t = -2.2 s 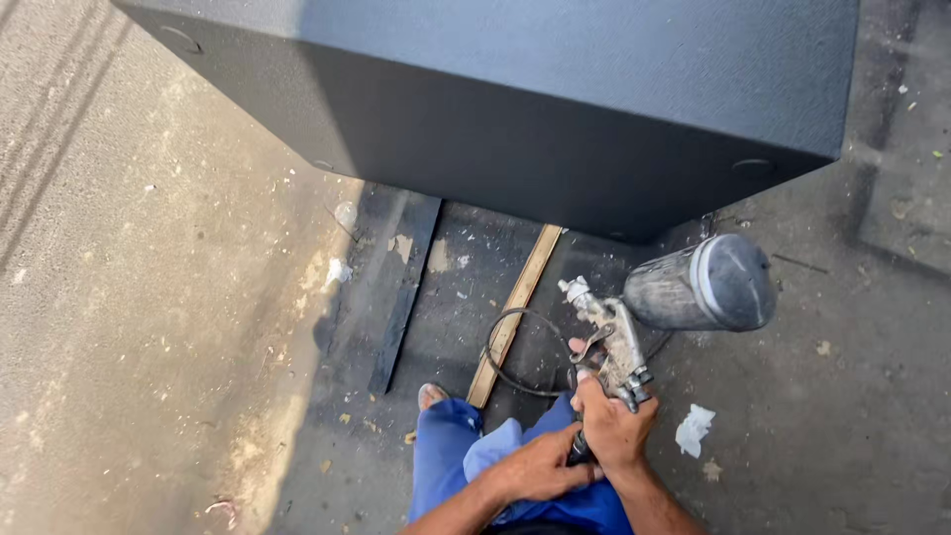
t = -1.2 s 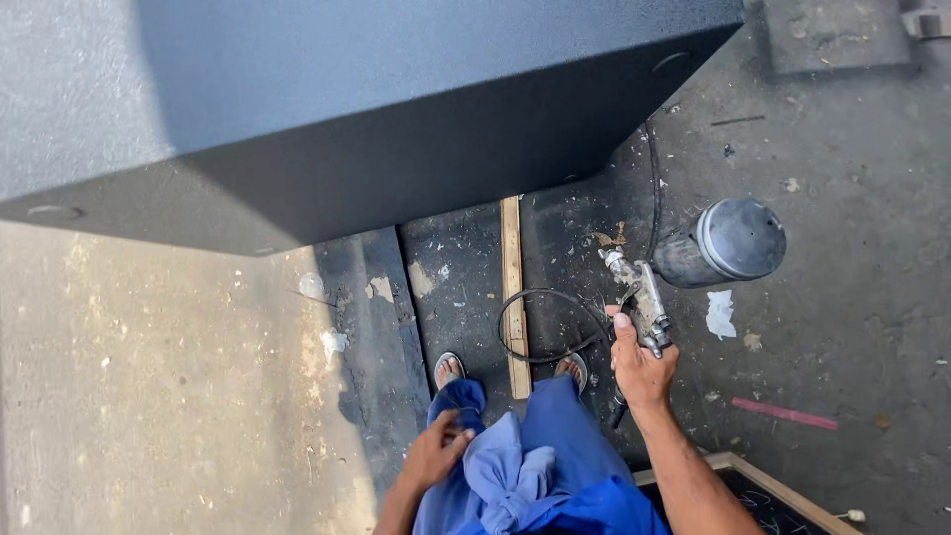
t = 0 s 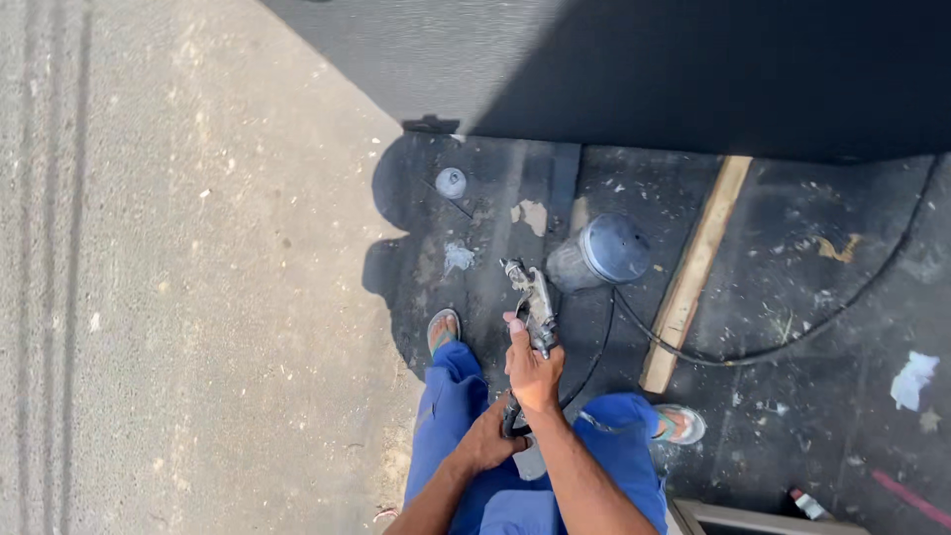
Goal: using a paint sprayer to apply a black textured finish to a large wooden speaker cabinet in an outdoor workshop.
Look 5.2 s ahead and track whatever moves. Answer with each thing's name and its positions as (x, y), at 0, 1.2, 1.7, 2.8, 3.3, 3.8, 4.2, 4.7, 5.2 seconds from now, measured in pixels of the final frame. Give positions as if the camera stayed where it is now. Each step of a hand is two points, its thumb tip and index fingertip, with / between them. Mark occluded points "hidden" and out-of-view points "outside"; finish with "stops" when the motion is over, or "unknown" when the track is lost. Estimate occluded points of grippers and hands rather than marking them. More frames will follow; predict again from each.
metal paint spray gun with cup: (544, 294) (499, 252) (416, 225) (420, 209) (406, 205) (487, 215) (595, 227) (726, 247) (843, 270)
black air hose: (606, 339) (416, 388) (318, 334) (351, 320) (339, 310) (401, 298) (518, 294) (683, 298) (827, 314)
left hand: (526, 440)/(527, 406) (406, 406)/(418, 412) (327, 382)/(327, 395) (334, 383)/(341, 390) (326, 371)/(332, 380) (374, 353)/(371, 366) (455, 345)/(451, 356) (568, 345)/(555, 352) (665, 352)/(643, 354)
right hand: (517, 324)/(504, 318) (466, 275)/(463, 284) (397, 247)/(401, 248) (407, 228)/(427, 208) (393, 223)/(414, 202) (473, 231)/(490, 211) (577, 244)/(597, 228) (706, 262)/(728, 249) (817, 280)/(839, 273)

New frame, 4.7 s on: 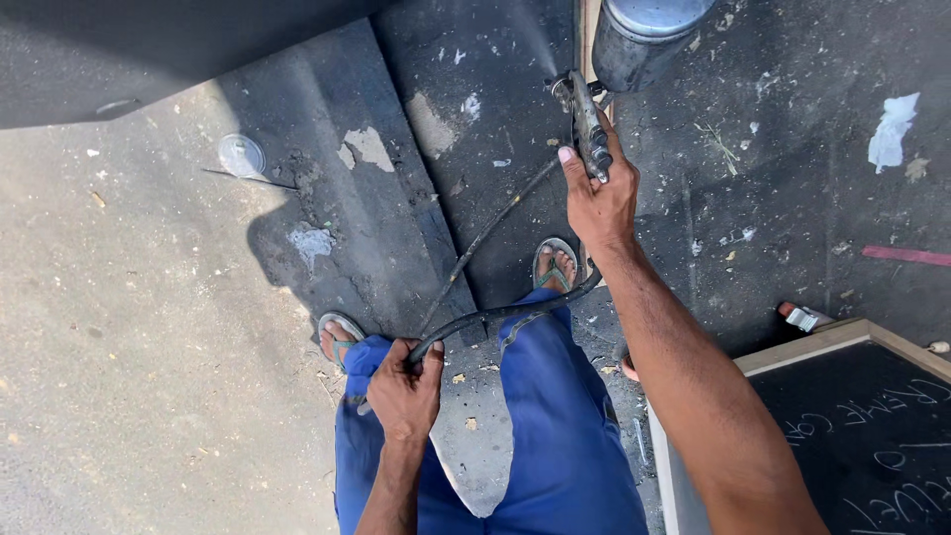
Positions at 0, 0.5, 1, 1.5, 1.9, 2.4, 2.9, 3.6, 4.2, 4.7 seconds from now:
metal paint spray gun with cup: (587, 111) (774, 61) (923, 7) (814, 25) (594, 92) (333, 180) (100, 261) (245, 200) (528, 131) (749, 73)
black air hose: (483, 315) (600, 270) (677, 237) (601, 269) (452, 343) (323, 415) (269, 443) (323, 416) (442, 376) (560, 325)
left hand: (436, 346)/(427, 360) (563, 298)/(538, 310) (649, 262)/(619, 285) (562, 300)/(535, 312) (416, 373)/(385, 396) (264, 462)/(262, 476) (211, 511)/(224, 517) (261, 470)/(264, 487) (385, 411)/(362, 436) (514, 354)/(481, 370)
right hand: (567, 149)/(593, 112) (739, 95)/(769, 67) (878, 31)/(903, 21) (769, 59)/(786, 49) (566, 138)/(586, 116) (323, 226)/(343, 198) (104, 309)/(123, 257) (244, 245)/(255, 198) (505, 176)/(530, 139) (711, 109)/(724, 106)

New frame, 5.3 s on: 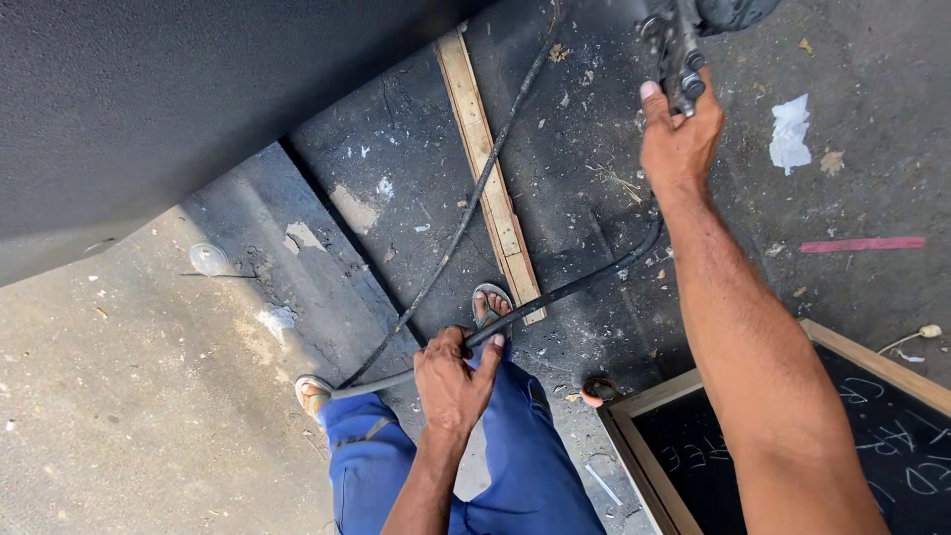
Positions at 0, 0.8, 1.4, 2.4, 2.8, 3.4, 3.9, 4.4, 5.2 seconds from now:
metal paint spray gun with cup: (684, 48) (543, 113) (272, 257) outside (82, 358) (307, 241) (491, 151) (675, 57) (627, 85)
black air hose: (528, 308) (438, 380) (282, 503) outside (276, 514) (361, 462) (450, 405) (532, 347) (502, 380)
left hand: (497, 340)/(472, 350) (417, 415)/(381, 429) outside outside outside (327, 499)/(310, 522) (413, 434)/(388, 453) (510, 377)/(484, 369) (473, 410)/(455, 406)
right hand: (648, 87)/(668, 77) (519, 153)/(538, 143) (268, 300)/(296, 268) outside (93, 396)/(94, 352) (297, 282)/(316, 247) (465, 192)/(498, 172) (636, 96)/(675, 75) (591, 127)/(613, 106)

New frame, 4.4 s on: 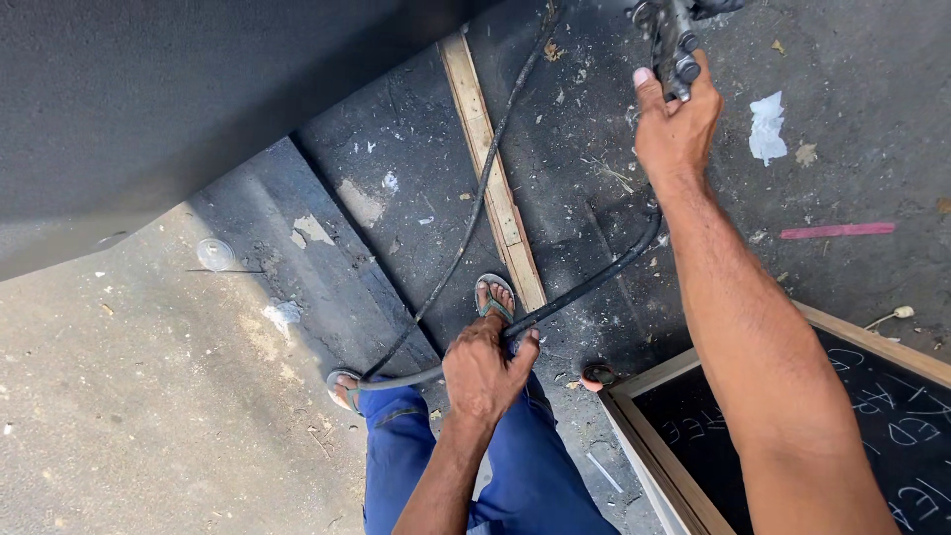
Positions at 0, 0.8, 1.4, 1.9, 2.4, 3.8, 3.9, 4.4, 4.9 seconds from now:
metal paint spray gun with cup: (676, 37) (638, 57) (361, 193) (117, 333) outside (463, 150) (508, 127) (709, 29) outside
black air hose: (550, 308) (524, 337) (374, 453) (294, 516) (239, 534) (450, 421) (474, 405) (554, 349) (615, 312)
left hand: (531, 334)/(504, 330) (498, 364)/(479, 365) (333, 475)/(321, 507) outside outside (399, 448)/(382, 479) (419, 435)/(400, 464) (524, 379)/(500, 383) (603, 340)/(566, 345)
right hand: (642, 73)/(676, 54) (606, 97)/(625, 78) (350, 246)/(381, 222) (127, 380)/(141, 328) outside (441, 203)/(464, 166) (481, 180)/(508, 149) (660, 82)/(696, 59) outside

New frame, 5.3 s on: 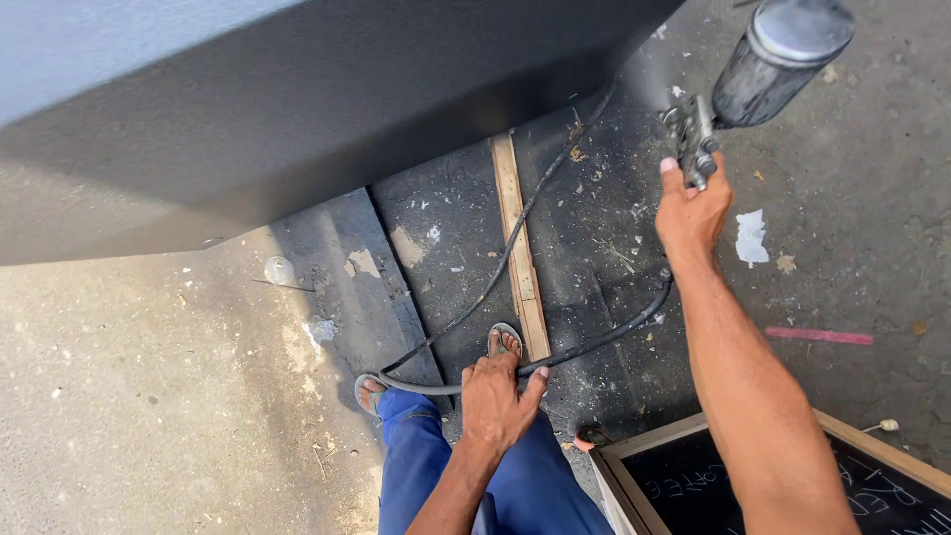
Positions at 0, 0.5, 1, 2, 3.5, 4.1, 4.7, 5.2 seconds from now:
metal paint spray gun with cup: (701, 131) (480, 208) (263, 284) (109, 329) (794, 105) (562, 194) (167, 333) outside
black air hose: (565, 355) (435, 433) (322, 496) (307, 494) (624, 328) (487, 407) (224, 499) outside
left hand: (541, 372)/(517, 380) (395, 444)/(379, 470) (272, 518)/outside (258, 534)/outside (612, 336)/(571, 337) (465, 424)/(431, 402) (198, 468)/(150, 441) (59, 515)/(83, 498)
right hand: (668, 164)/(685, 159) (467, 246)/(485, 240) (255, 326)/(279, 290) (110, 371)/(123, 322) (750, 143)/(769, 132) (541, 243)/(562, 219) (166, 371)/(176, 326) outside

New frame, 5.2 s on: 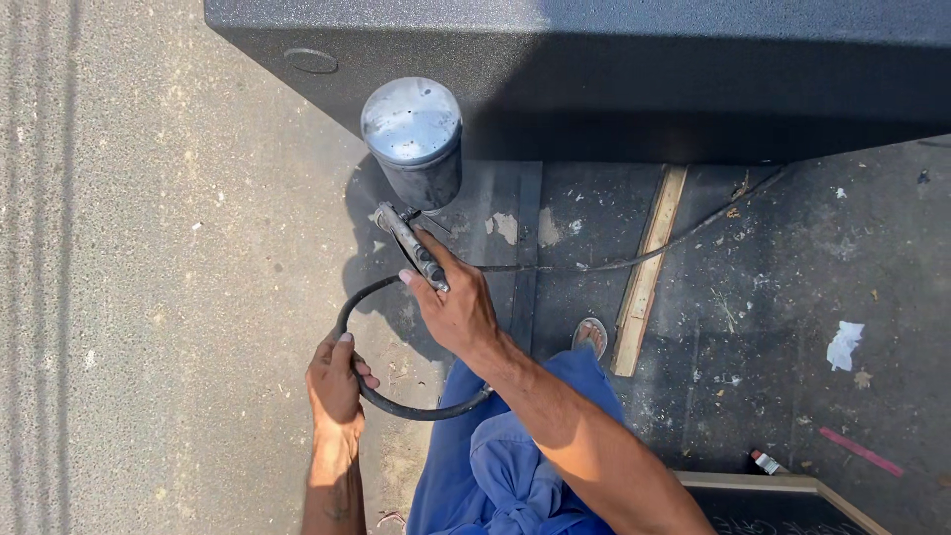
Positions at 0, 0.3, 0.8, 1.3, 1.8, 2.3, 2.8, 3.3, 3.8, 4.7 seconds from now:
metal paint spray gun with cup: (410, 235) (495, 244) (741, 265) outside outside outside outside outside outside (529, 236)
black air hose: (394, 409) (466, 398) (633, 297) (829, 282) (715, 331) (795, 409) (678, 408) (757, 284) (749, 255) (453, 389)
left hand: (347, 338)/(348, 331) (433, 321)/(438, 332) (694, 331)/(653, 310) (907, 344)/(849, 316) (779, 400)/(723, 343) outside/(945, 470) (598, 380)/(589, 375) (674, 374)/(654, 398) (686, 360)/(692, 367) (528, 411)/(535, 390)
right hand: (403, 270)/(412, 229) (490, 275)/(498, 233) (720, 295)/(740, 260) (942, 322)/outside outside outside outside outside outside (523, 275)/(533, 225)

